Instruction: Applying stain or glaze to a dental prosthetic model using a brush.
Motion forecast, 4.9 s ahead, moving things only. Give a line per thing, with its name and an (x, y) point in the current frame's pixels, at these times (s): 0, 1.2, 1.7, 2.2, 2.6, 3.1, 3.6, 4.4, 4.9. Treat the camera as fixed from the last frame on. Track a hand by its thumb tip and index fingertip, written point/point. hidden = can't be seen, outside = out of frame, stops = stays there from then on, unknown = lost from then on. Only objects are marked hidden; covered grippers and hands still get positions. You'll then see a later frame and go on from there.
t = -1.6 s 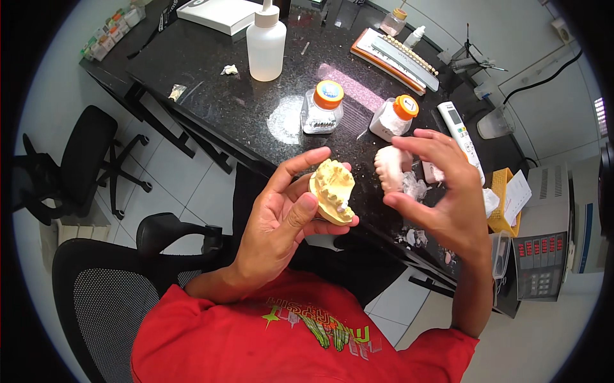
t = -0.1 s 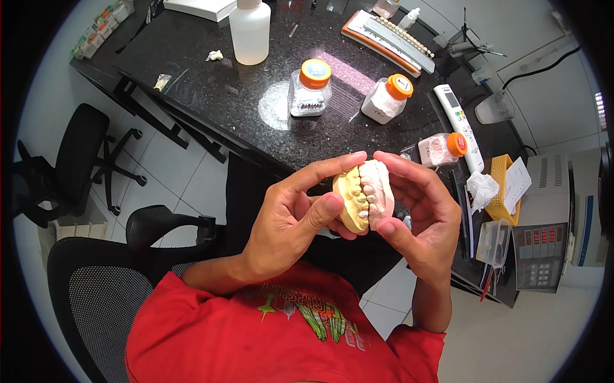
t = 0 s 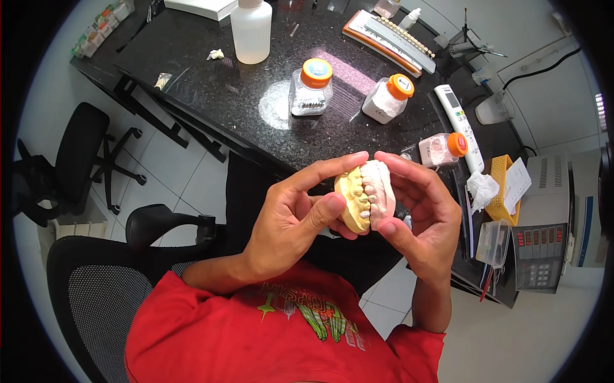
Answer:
yellow dental cast: (353, 200) (368, 197) (375, 206) (381, 209) (375, 202) (404, 205) (397, 215) (399, 220) (408, 198)
pink dental cast: (380, 193) (396, 193) (403, 201) (406, 193) (392, 199) (387, 223) (392, 243) (395, 250) (398, 226)
left hand: (344, 199)/(359, 156) (364, 204)/(374, 154) (373, 220)/(384, 163) (382, 233)/(391, 169) (385, 224)/(383, 152) (398, 246)/(382, 168) (385, 257)/(403, 188) (393, 259)/(409, 195) (408, 254)/(393, 169)

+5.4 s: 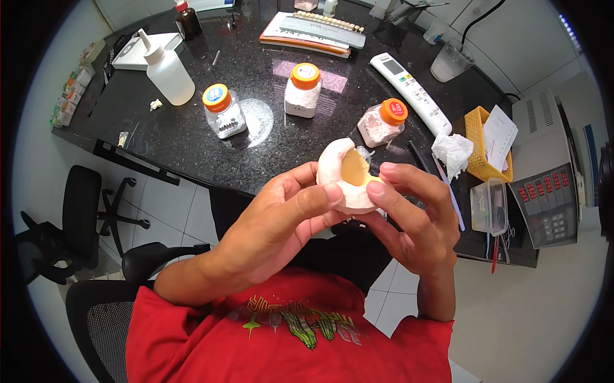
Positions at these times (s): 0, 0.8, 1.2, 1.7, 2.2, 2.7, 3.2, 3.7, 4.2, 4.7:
yellow dental cast: (354, 170) (367, 204) (371, 205) (363, 199) (352, 189) (353, 191) (349, 187) (340, 182) (320, 159) (330, 159)
pink dental cast: (338, 178) (359, 175) (372, 180) (367, 176) (352, 165) (352, 167) (345, 168) (330, 165) (307, 134) (320, 135)
black-handled brush: (418, 159) (418, 159) (418, 159) (418, 159) (418, 159) (452, 186) (547, 63) (477, 44) (458, 156) (424, 218)
left hand: (336, 183)/(352, 166) (344, 169)/(357, 173) (347, 207)/(366, 143) (356, 208)/(364, 155) (351, 200)/(352, 145) (351, 203)/(343, 146) (341, 192)/(339, 149) (335, 190)/(318, 141) (331, 172)/(289, 116) (335, 167)/(301, 122)
right hand: (367, 208)/(371, 188) (377, 213)/(384, 165) (376, 217)/(390, 161) (385, 227)/(413, 150) (467, 191)/(470, 177) (453, 201)/(455, 184) (530, 56)/(527, 57) (465, 55)/(470, 57) (473, 198)/(480, 194) (405, 212)/(410, 197)

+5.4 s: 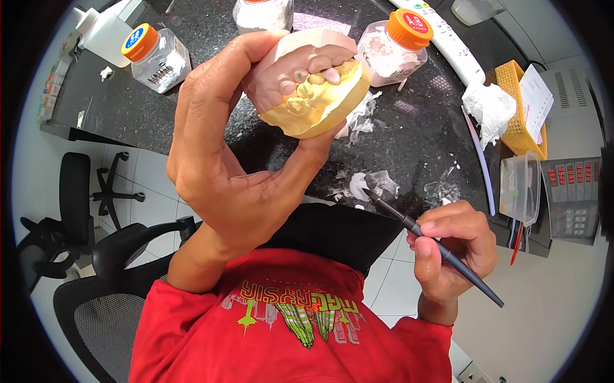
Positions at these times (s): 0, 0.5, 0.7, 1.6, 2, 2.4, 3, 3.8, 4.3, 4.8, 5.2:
yellow dental cast: (319, 103) (318, 105) (318, 108) (321, 112) (323, 115) (328, 112) (338, 130) (346, 133) stops
pink dental cast: (297, 63) (296, 66) (298, 71) (297, 76) (299, 77) (305, 76) (321, 98) (330, 100) stops
black-handled brush: (436, 247) (441, 247) (437, 247) (443, 247) (441, 250) (442, 245) (449, 230) (425, 201) (422, 201) stops
left hand: (317, 119)/(255, 33) (318, 120)/(254, 33) (316, 123)/(258, 39) (316, 125)/(262, 43) (313, 128)/(259, 44) (319, 125)/(269, 44) (325, 139)/(292, 67) (329, 140)/(305, 72) (329, 140)/(307, 72) (328, 144)/(302, 74) (331, 141)/(307, 76)
right hand: (415, 236)/(431, 225) (415, 238)/(431, 232) (414, 238)/(431, 232) (423, 238)/(438, 231) (419, 238)/(435, 231) (418, 236)/(434, 230) (433, 268)/(463, 231) (407, 221)/(440, 202) (402, 220)/(436, 204) stops

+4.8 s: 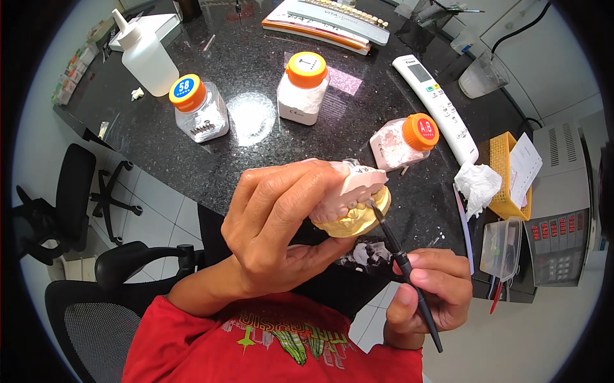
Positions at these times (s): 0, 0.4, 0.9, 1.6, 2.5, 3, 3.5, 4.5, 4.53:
yellow dental cast: (357, 216) (357, 216) (357, 217) (356, 217) (356, 218) (356, 218) (354, 219) (333, 217) (330, 216)
pink dental cast: (349, 190) (349, 189) (349, 190) (348, 190) (349, 190) (350, 191) (346, 192) (322, 187) (317, 188)
black-handled brush: (407, 272) (407, 272) (407, 271) (407, 273) (410, 273) (410, 273) (407, 274) (520, 67) (525, 63)
right hand: (392, 282)/(419, 272) (390, 282)/(416, 272) (392, 282)/(418, 273) (395, 284)/(419, 273) (395, 284)/(422, 271) (394, 285)/(419, 271) (396, 285)/(420, 273) (513, 60)/(517, 64) (521, 57)/(522, 60)

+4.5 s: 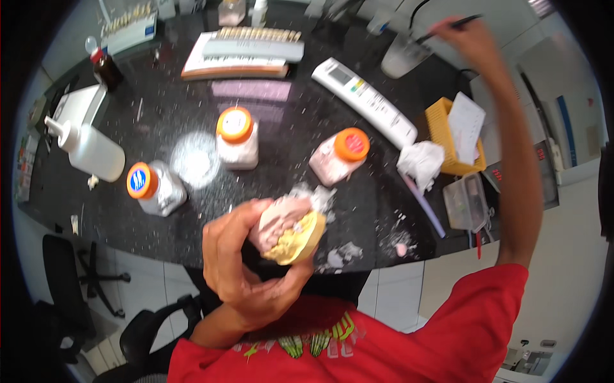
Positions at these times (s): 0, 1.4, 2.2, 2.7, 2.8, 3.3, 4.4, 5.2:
yellow dental cast: (297, 240) (302, 228) (304, 227) (303, 228) (304, 228) (304, 228) (313, 232) (314, 233)
pink dental cast: (279, 221) (285, 205) (284, 204) (282, 206) (283, 206) (282, 204) (300, 212) (301, 213)
black-handled brush: (448, 28) (408, 260) (407, 275) (403, 277) (405, 276) (408, 274) (380, 262) (381, 263)
left hand: (301, 240)/(263, 204) (300, 231)/(264, 194) (301, 232)/(258, 189) (299, 232)/(256, 190) (298, 233)/(256, 189) (298, 232)/(252, 188) (303, 233)/(277, 205) (306, 233)/(280, 205)
right hand: (443, 24)/(445, 25) (414, 261)/(407, 244) (390, 272)/(400, 265) (384, 274)/(393, 267) (389, 275)/(400, 266) (388, 271)/(396, 265) (375, 276)/(392, 257) (377, 275)/(392, 257)

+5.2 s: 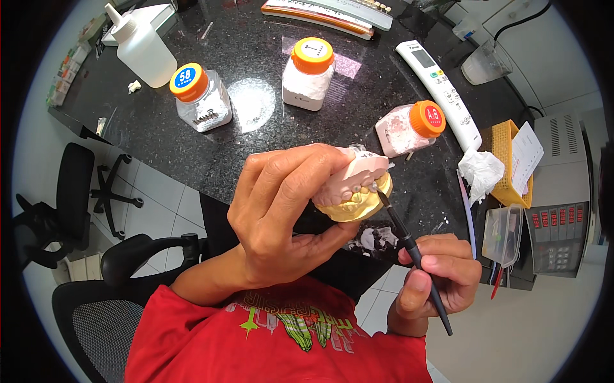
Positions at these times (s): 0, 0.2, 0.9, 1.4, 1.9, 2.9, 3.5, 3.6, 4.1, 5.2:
black-handled brush: (416, 259) (416, 258) (413, 256) (413, 258) (415, 259) (415, 258) (415, 261) (416, 261) (411, 262) (442, 227)
left hand: (345, 201)/(335, 154) (346, 202)/(334, 154) (344, 200)/(340, 156) (342, 203)/(337, 157) (340, 203)/(334, 157) (343, 204)/(338, 159) (340, 204)/(337, 158) (341, 202)/(338, 156) (344, 202)/(339, 154) (363, 207)/(339, 160)
right hand: (408, 271)/(429, 256) (406, 270)/(428, 255) (405, 269)/(428, 255) (402, 269)/(426, 258) (404, 270)/(427, 259) (405, 269)/(428, 258) (403, 270)/(429, 257) (404, 272)/(430, 259) (402, 272)/(425, 261) (363, 241)/(424, 201)

